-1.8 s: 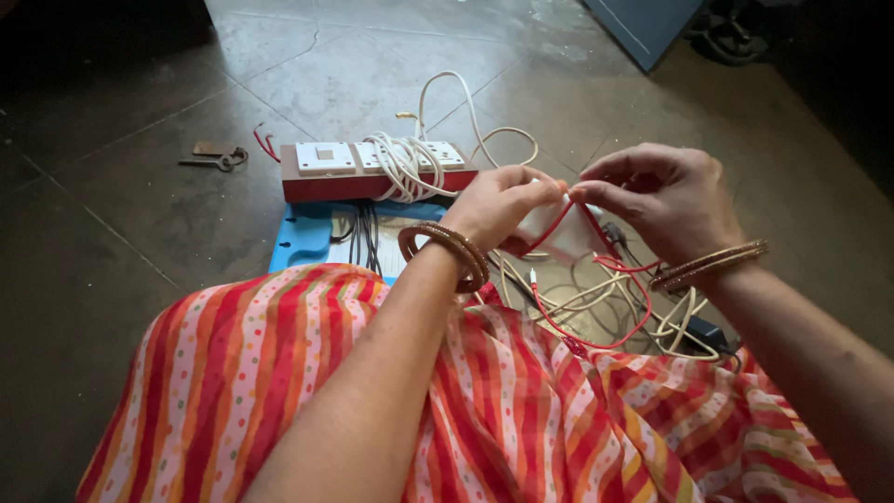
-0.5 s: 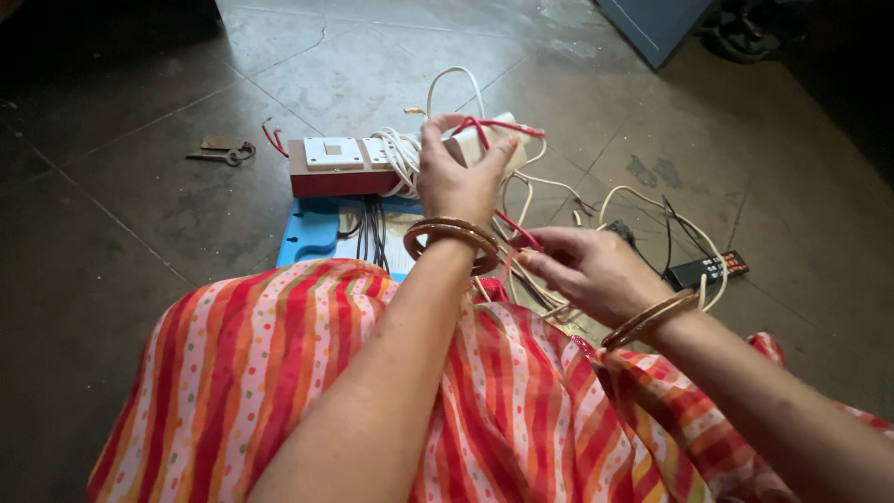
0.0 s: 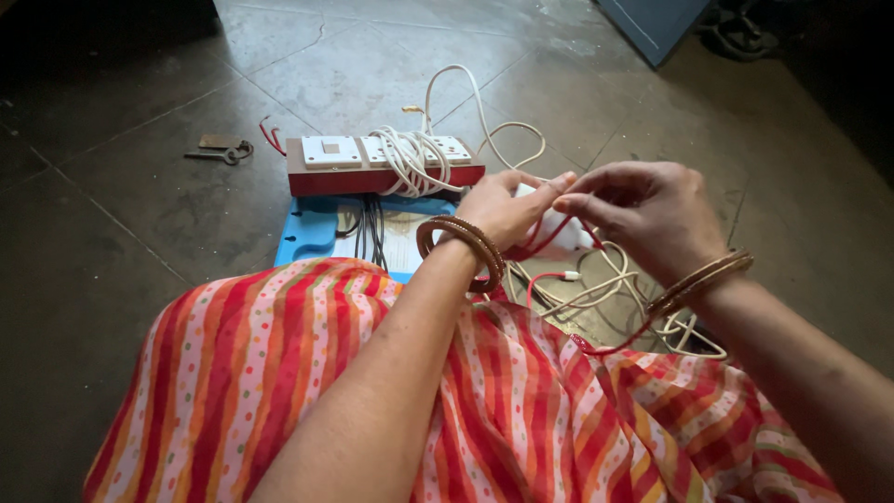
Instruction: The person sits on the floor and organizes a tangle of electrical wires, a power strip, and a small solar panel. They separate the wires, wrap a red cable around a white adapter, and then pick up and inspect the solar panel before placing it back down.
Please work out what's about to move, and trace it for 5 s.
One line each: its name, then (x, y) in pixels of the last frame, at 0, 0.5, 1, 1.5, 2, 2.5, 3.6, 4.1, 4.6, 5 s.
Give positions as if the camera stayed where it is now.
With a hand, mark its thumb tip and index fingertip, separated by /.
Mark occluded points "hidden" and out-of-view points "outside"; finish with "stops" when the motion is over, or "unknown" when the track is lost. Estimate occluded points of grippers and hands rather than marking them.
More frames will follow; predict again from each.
white power adapter with red cable: (553, 221) (570, 238) (574, 219) (539, 145) (488, 122) (503, 151) (574, 226) (565, 186) (533, 140) (539, 158)
left hand: (571, 184)/(537, 199) (581, 162)/(573, 224) (579, 151)/(590, 195) (502, 97)/(530, 118) (474, 98)/(456, 97) (525, 162)/(486, 116) (586, 142)/(581, 211) (547, 113)/(589, 171) (513, 105)/(529, 114) (523, 123)/(523, 126)
right hand: (568, 202)/(570, 194) (579, 188)/(582, 175) (606, 180)/(595, 179) (551, 244)/(552, 216) (515, 270)/(525, 232) (518, 244)/(526, 225) (612, 175)/(605, 198) (590, 211)/(598, 181) (562, 239)/(553, 227) (569, 221)/(562, 196)

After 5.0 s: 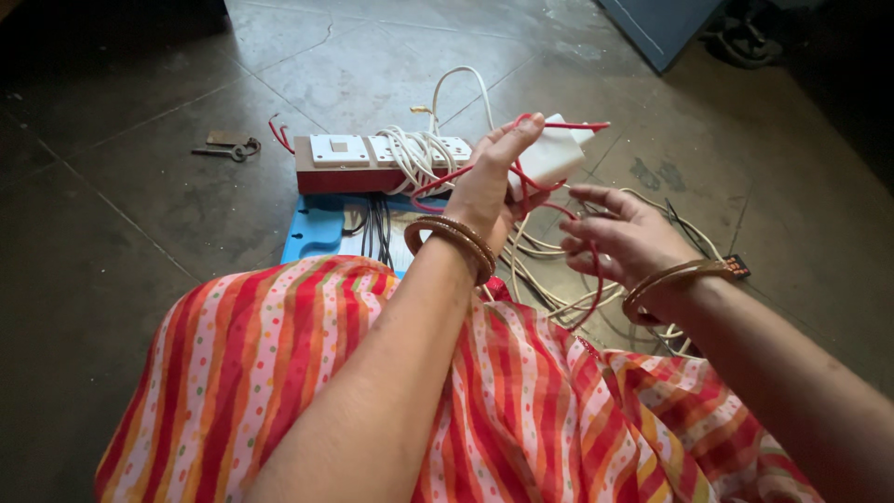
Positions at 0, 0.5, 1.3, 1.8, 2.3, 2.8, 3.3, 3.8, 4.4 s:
white power adapter with red cable: (546, 155) (576, 188) (671, 147) (610, 153) (569, 154) (561, 159) (587, 177) (617, 177) (577, 195)
left hand: (531, 119)/(530, 123) (593, 168)/(567, 155) (605, 155)/(602, 181) (599, 174)/(578, 162) (553, 126)/(530, 151) (559, 122)/(541, 138) (586, 157)/(575, 147) (548, 128)/(547, 123) (588, 194)/(505, 147)
right hand: (575, 219)/(568, 194) (591, 183)/(571, 198) (687, 135)/(667, 146) (630, 151)/(614, 164) (607, 190)/(614, 155) (628, 158)/(596, 173) (603, 174)/(582, 178) (632, 175)/(626, 174) (625, 175)/(595, 195)

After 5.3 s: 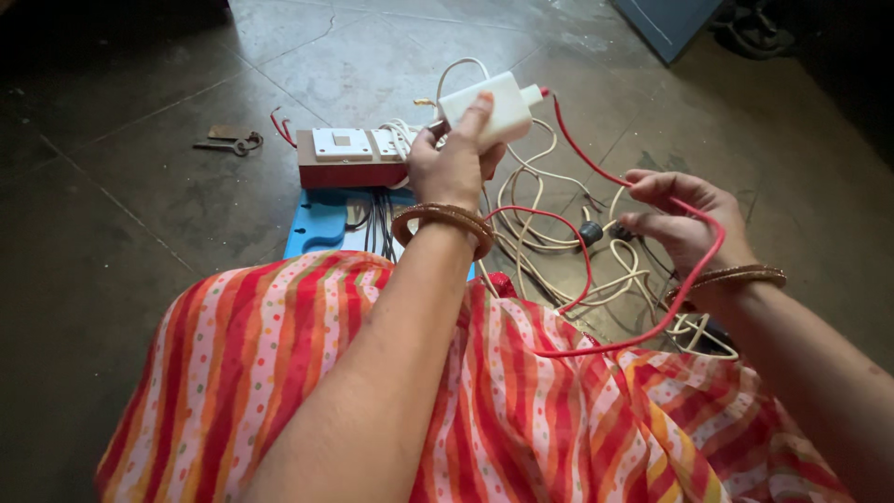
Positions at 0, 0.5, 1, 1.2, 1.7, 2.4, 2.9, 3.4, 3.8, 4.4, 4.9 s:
white power adapter with red cable: (485, 115) (481, 122) (573, 148) (576, 148) (583, 172) (551, 138) (574, 156) (590, 174) (558, 157) (559, 161) (601, 155)
left hand: (481, 93)/(468, 115) (468, 98)/(458, 115) (567, 129)/(550, 143) (574, 131)/(556, 146) (602, 148)/(610, 141) (577, 129)/(536, 96) (602, 158)/(575, 116) (604, 128)/(616, 121) (583, 124)/(554, 114) (588, 120)/(561, 117) (554, 97)/(551, 146)
right hand: (630, 219)/(638, 194) (672, 166)/(687, 139) (576, 176)/(561, 167) (592, 170)/(569, 161) (643, 130)/(638, 126) (581, 180)/(550, 184) (546, 226)/(587, 160) (539, 228)/(556, 196) (539, 224)/(549, 178) (563, 206)/(560, 187) (639, 155)/(618, 158)

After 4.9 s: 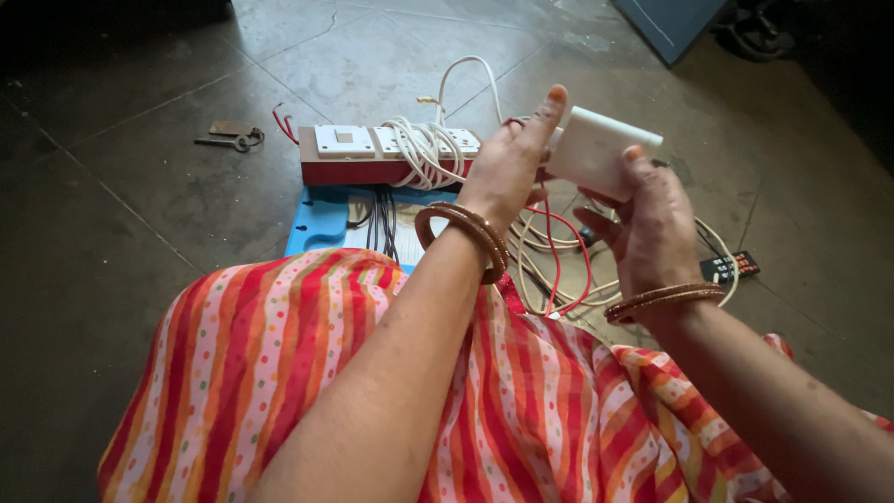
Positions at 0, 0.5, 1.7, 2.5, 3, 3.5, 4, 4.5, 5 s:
white power adapter with red cable: (603, 154) (604, 147) (561, 143) (465, 77) (535, 114) (544, 121) (530, 105) (563, 123) (595, 162)
left hand: (557, 95)/(553, 145) (575, 110)/(539, 131) (582, 133)/(566, 126) (507, 63)/(461, 49) (533, 94)/(508, 86) (548, 111)/(529, 108) (534, 89)/(528, 108) (560, 100)/(570, 117) (604, 146)/(597, 156)
right hand: (642, 154)/(620, 158) (647, 142)/(608, 141) (603, 150)/(630, 128) (570, 223)/(558, 211) (548, 174)/(531, 168) (592, 147)/(570, 148) (534, 238)/(519, 229) (610, 216)/(607, 235) (620, 95)/(595, 88)

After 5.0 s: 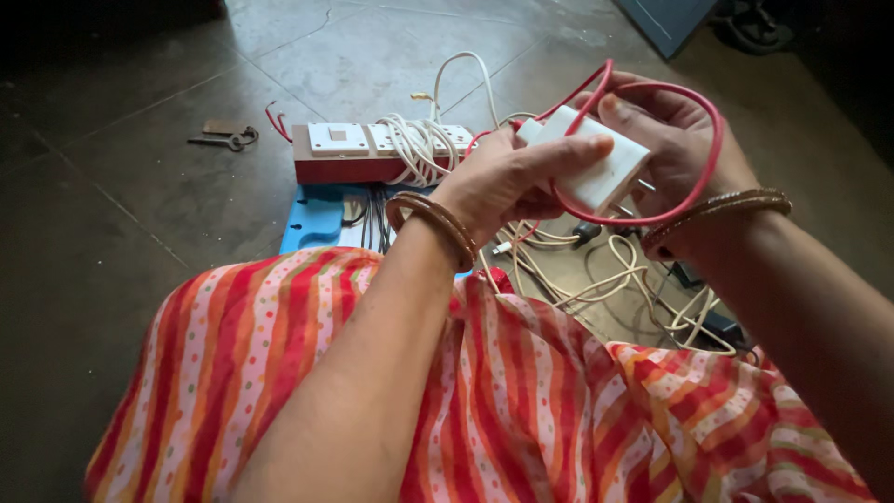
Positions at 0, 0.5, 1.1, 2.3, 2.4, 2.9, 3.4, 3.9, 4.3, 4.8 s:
white power adapter with red cable: (590, 159) (565, 160) (638, 156) (552, 268) (548, 264) (540, 284) (540, 284) (540, 284) (535, 284) (555, 279)
left hand: (599, 143)/(592, 154) (568, 152)/(558, 156) (641, 149)/(577, 140) (548, 296)/(523, 270) (545, 292)/(522, 266) (516, 257)/(491, 224) (439, 292)/(446, 209) (423, 259)/(433, 237) (463, 278)/(480, 226) (422, 257)/(429, 238)
right hand: (614, 93)/(590, 85) (622, 189)/(612, 160) (660, 186)/(639, 127) (545, 215)/(544, 183) (544, 217)/(542, 190) (543, 233)/(538, 212) (528, 273)/(525, 241) (534, 264)/(528, 240) (516, 310)/(514, 255) (541, 260)/(559, 239)

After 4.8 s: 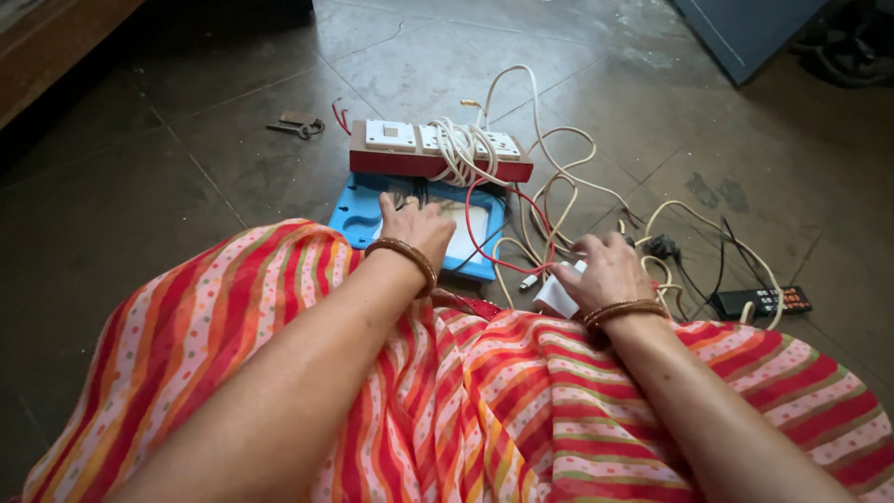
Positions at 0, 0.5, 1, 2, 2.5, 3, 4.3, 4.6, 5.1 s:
white power adapter with red cable: (562, 291) (555, 283) (553, 282) (521, 306) stops
blue-framed solar panel with black cord: (419, 226) (418, 222) (410, 208) (428, 182) (407, 192) (413, 194) (418, 193) (425, 198) (409, 202)
left hand: (433, 253)/(443, 235) (441, 233)/(451, 222) (441, 235)/(449, 228) (446, 99)/(442, 137) (402, 104)/(402, 139) (393, 104)/(401, 137) (402, 102)/(419, 127) (409, 104)/(422, 130) (403, 102)/(424, 147)
right hand: (551, 270)/(574, 253) (535, 280)/(539, 264) (537, 270)/(542, 240) (548, 174)/(576, 128) (466, 219)/(468, 198) (496, 197)/(507, 177) (512, 167)/(529, 151) (533, 151)/(537, 128) (504, 184)/(518, 157)

